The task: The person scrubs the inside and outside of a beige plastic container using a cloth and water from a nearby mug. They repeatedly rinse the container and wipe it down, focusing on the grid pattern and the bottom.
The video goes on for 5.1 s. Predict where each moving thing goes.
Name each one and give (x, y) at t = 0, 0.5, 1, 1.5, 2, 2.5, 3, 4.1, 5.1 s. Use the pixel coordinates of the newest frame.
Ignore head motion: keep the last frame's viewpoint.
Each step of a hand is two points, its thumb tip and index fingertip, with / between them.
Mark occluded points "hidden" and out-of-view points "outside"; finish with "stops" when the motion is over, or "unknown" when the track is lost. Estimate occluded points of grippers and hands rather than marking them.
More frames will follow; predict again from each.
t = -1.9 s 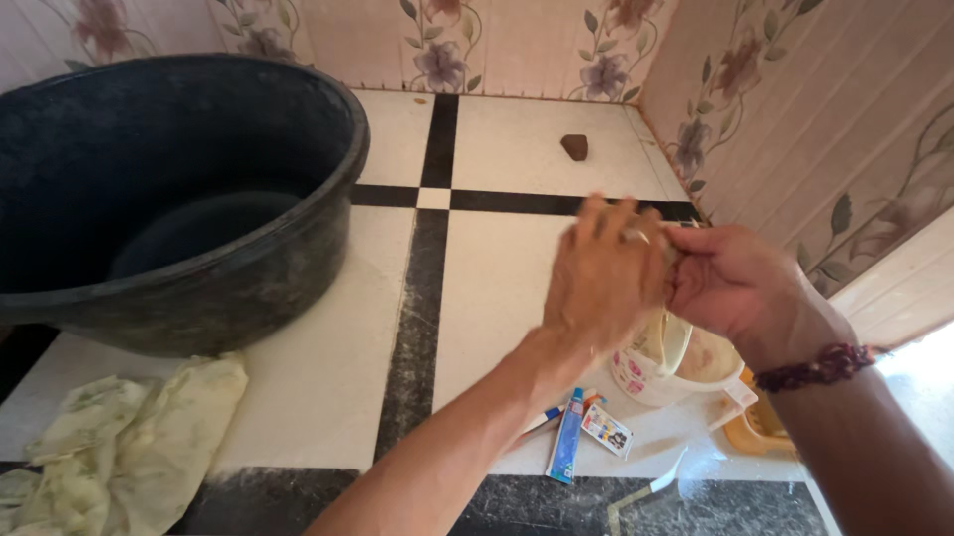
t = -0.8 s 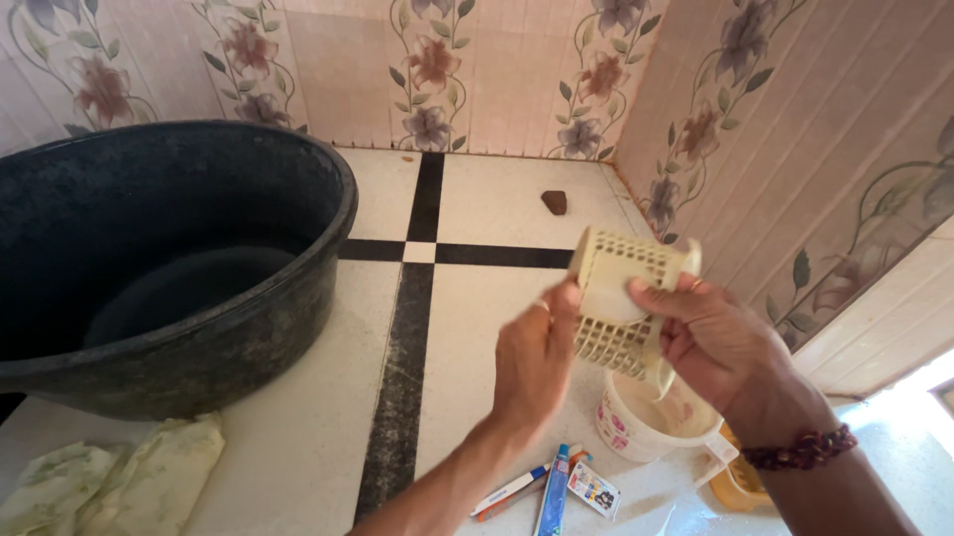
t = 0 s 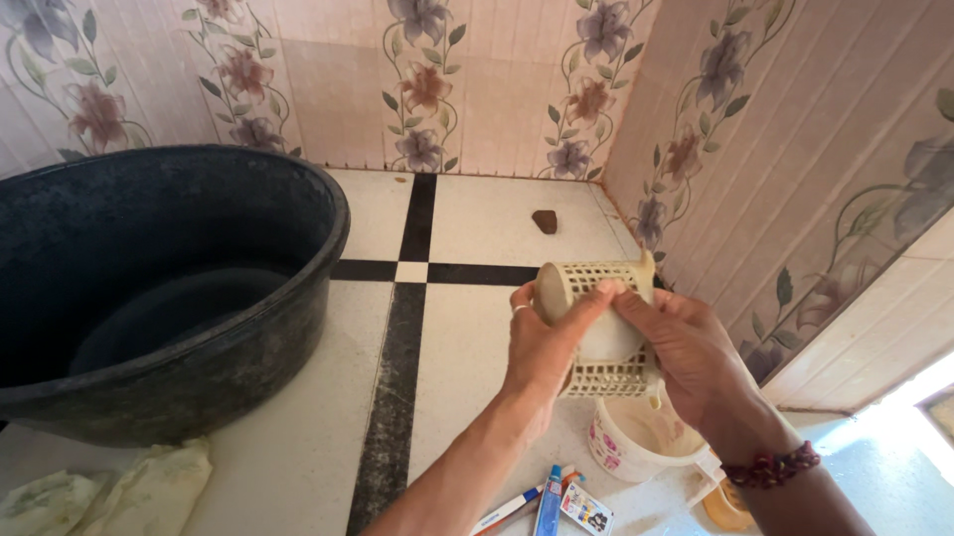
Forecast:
beige perforated plastic container: (602, 329) (544, 298) (562, 298) (555, 315) (558, 354) (541, 377) (554, 394) (565, 366) (609, 318)
left hand: (604, 291)/(554, 287) (526, 259)/(536, 284) (500, 264)/(552, 286) (494, 281)/(539, 307) (571, 316)/(496, 334) (553, 344)/(482, 356) (566, 345)/(509, 346) (574, 311)/(534, 304) (588, 265)/(579, 251)
right hand: (624, 293)/(605, 303) (557, 337)/(563, 278) (543, 372)/(527, 316) (552, 386)/(525, 338) (674, 370)/(667, 363) (648, 395)/(644, 392) (593, 315)/(592, 319) (609, 318)/(613, 312) (605, 313)/(592, 314)

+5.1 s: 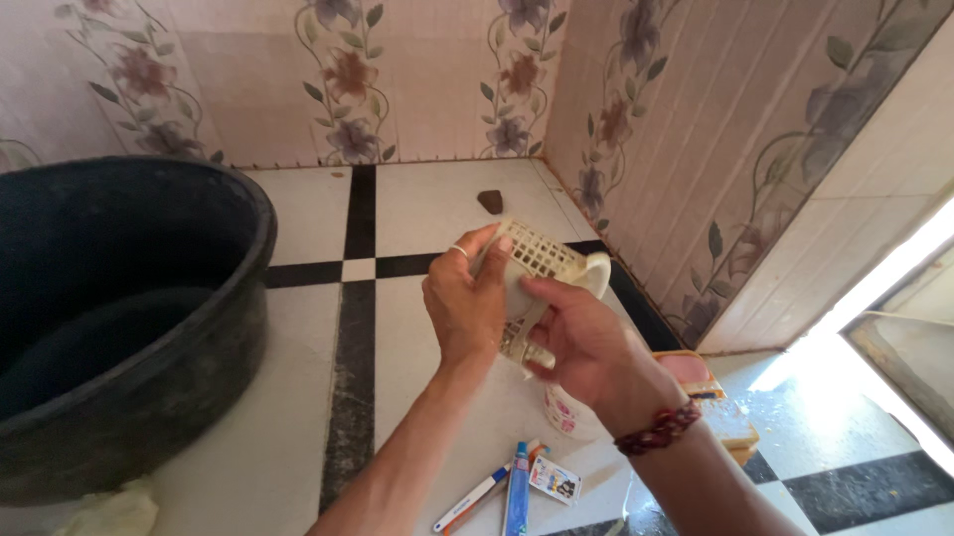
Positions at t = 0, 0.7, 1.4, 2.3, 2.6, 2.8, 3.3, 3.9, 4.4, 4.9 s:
beige perforated plastic container: (532, 286) (548, 281) (563, 321) (551, 327) (554, 322) (555, 284) (561, 318) (558, 337) (549, 328) (493, 283)
left hand: (503, 236)/(495, 224) (550, 312)/(549, 257) (553, 254)/(554, 242) (548, 331)/(551, 279) (532, 259)/(524, 257) (581, 301)/(577, 249) (574, 313)/(569, 269) (543, 309)/(535, 265) (520, 275)/(518, 289) (455, 225)/(476, 247)
right hand: (529, 281)/(520, 284) (562, 257)/(527, 255) (575, 256)/(539, 255) (571, 277)/(543, 277) (558, 256)/(535, 259) (585, 240)/(552, 241) (581, 257)/(550, 259) (569, 273)/(539, 277) (567, 264)/(550, 276) (526, 303)/(535, 275)

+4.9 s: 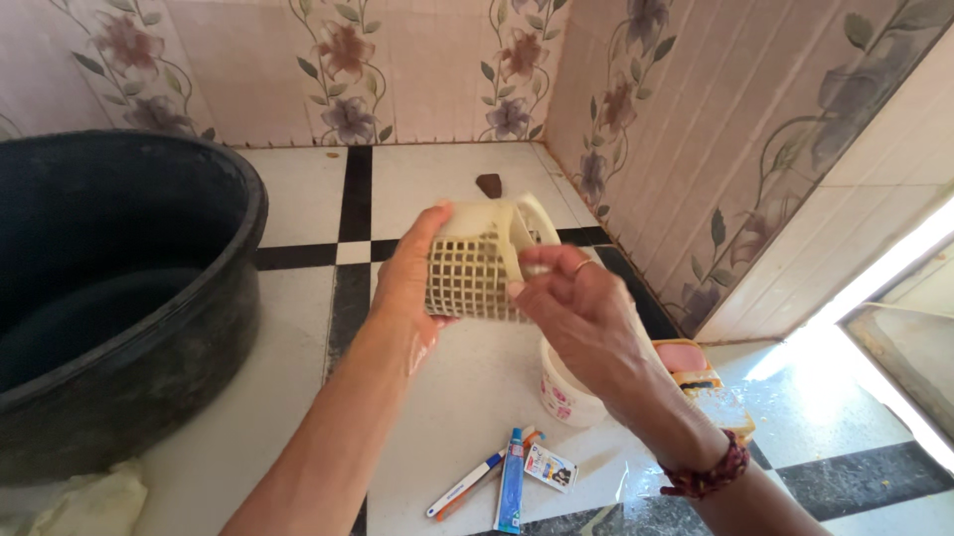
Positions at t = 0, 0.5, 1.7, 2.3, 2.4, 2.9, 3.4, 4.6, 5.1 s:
beige perforated plastic container: (481, 265) (483, 260) (504, 239) (554, 230) (536, 238) (510, 255) (501, 273) (571, 211) (598, 178)
left hand: (443, 204)/(465, 228) (456, 197)/(477, 224) (509, 204)/(420, 226) (466, 183)/(504, 201) (432, 188)/(482, 202) (440, 240)/(504, 221) (442, 236)/(502, 218) (547, 180)/(523, 153) (633, 183)/(620, 123)
right hand: (516, 285)/(526, 257) (504, 280)/(528, 249) (548, 224)/(505, 218) (555, 234)/(534, 206) (554, 230)/(533, 203) (558, 220)/(520, 209) (562, 232)/(518, 227) (568, 170)/(527, 169) (637, 120)/(584, 117)

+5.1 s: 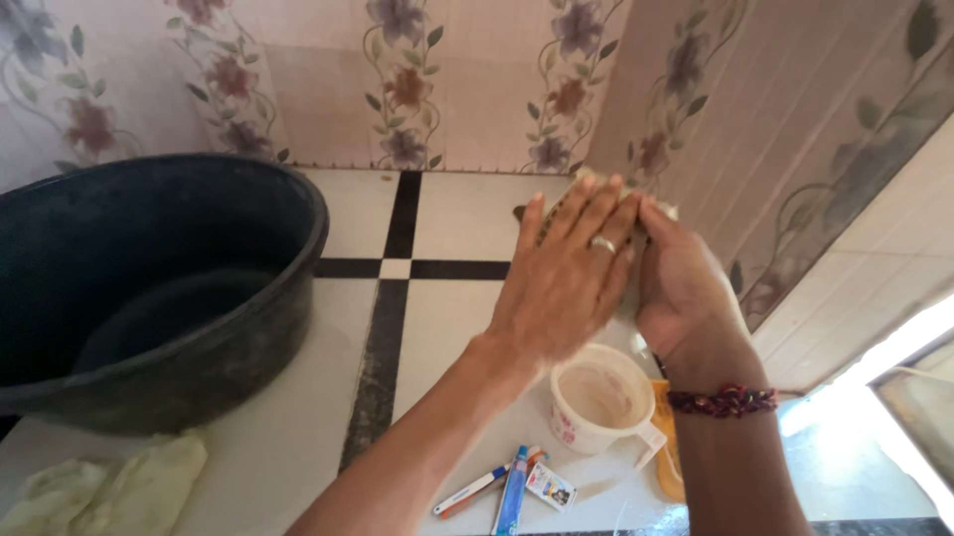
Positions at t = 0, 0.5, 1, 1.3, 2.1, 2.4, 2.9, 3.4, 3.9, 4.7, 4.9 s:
beige perforated plastic container: (604, 238) (602, 238) (606, 245) (569, 287) (551, 267) (540, 244) (593, 275) (595, 257) (592, 267) (556, 225) (586, 243)
left hand: (626, 249)/(623, 198) (636, 238)/(636, 210) (636, 239)/(638, 226) (569, 211)/(561, 241) (509, 202)/(529, 223) (524, 188)/(505, 192) (596, 228)/(595, 202) (578, 219)/(587, 225) (580, 224)/(576, 256) (502, 191)/(507, 202) (534, 203)/(522, 188)
right hand: (640, 195)/(600, 185) (652, 191)/(614, 191) (665, 190)/(628, 201) (589, 273)/(616, 219) (555, 276)/(561, 297) (604, 246)/(606, 238) (622, 218)/(584, 231) (574, 285)/(567, 274) (556, 325)/(551, 322) (567, 270)/(576, 236) (610, 231)/(605, 228)

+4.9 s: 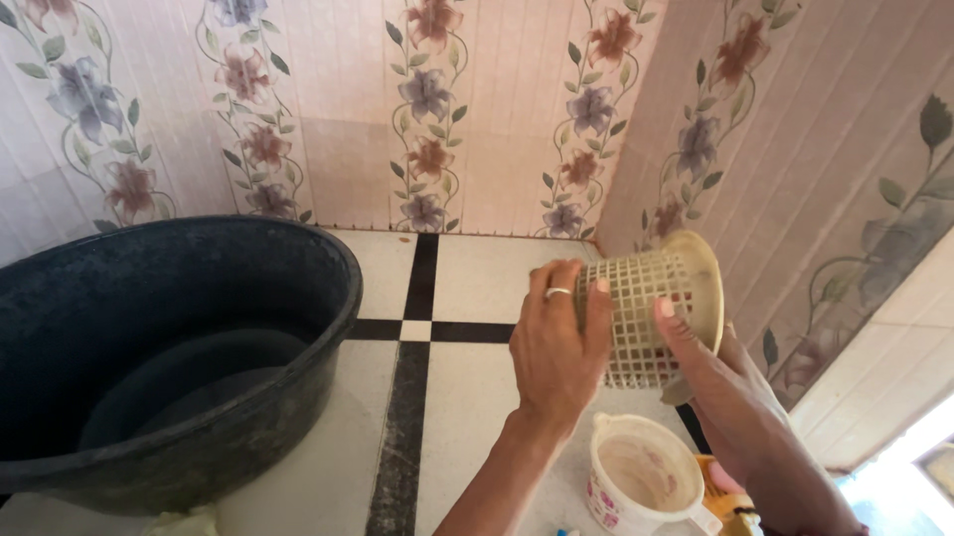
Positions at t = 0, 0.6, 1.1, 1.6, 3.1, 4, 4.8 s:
beige perforated plastic container: (644, 319) (661, 311) (648, 314) (628, 332) (662, 305) (657, 321) (644, 331)
left hand: (594, 281)/(576, 264) (727, 331)/(720, 284) (690, 321)/(690, 282) (665, 327)/(651, 280) (699, 321)/(691, 272) (636, 276)/(626, 275) (642, 269)/(615, 277)
right hand: (672, 308)/(655, 301) (734, 278)/(678, 271) (723, 292)/(678, 285) (682, 297)/(641, 289) (717, 266)/(664, 256) (686, 282)/(640, 288) (670, 323)/(650, 312)

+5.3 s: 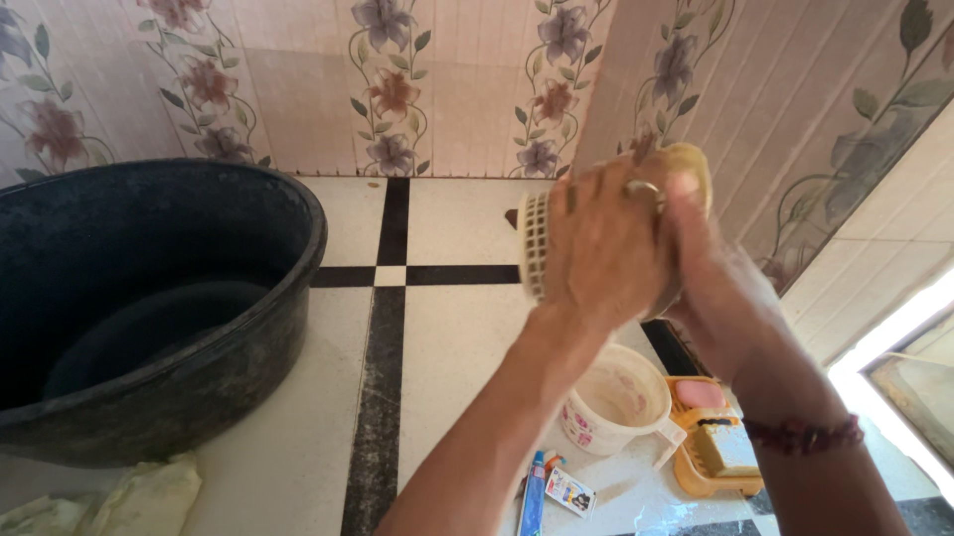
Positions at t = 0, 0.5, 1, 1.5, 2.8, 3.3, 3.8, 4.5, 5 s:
beige perforated plastic container: (611, 238) (619, 240) (625, 299) (636, 298) (567, 328) (544, 364) (532, 374) (554, 356) (544, 317)
left hand: (677, 197)/(655, 150) (688, 219)/(681, 167) (600, 194)/(610, 209) (633, 213)/(642, 224) (598, 242)/(575, 264) (562, 311)/(549, 301) (534, 330)/(530, 320) (550, 295)/(534, 297) (536, 241)/(532, 243)
right hand: (645, 245)/(640, 188) (712, 185)/(643, 206) (718, 246)/(667, 258) (684, 218)/(662, 239) (611, 284)/(599, 270) (634, 370)/(622, 367) (616, 339)/(605, 337) (561, 294)/(554, 282) (528, 295)/(546, 249)

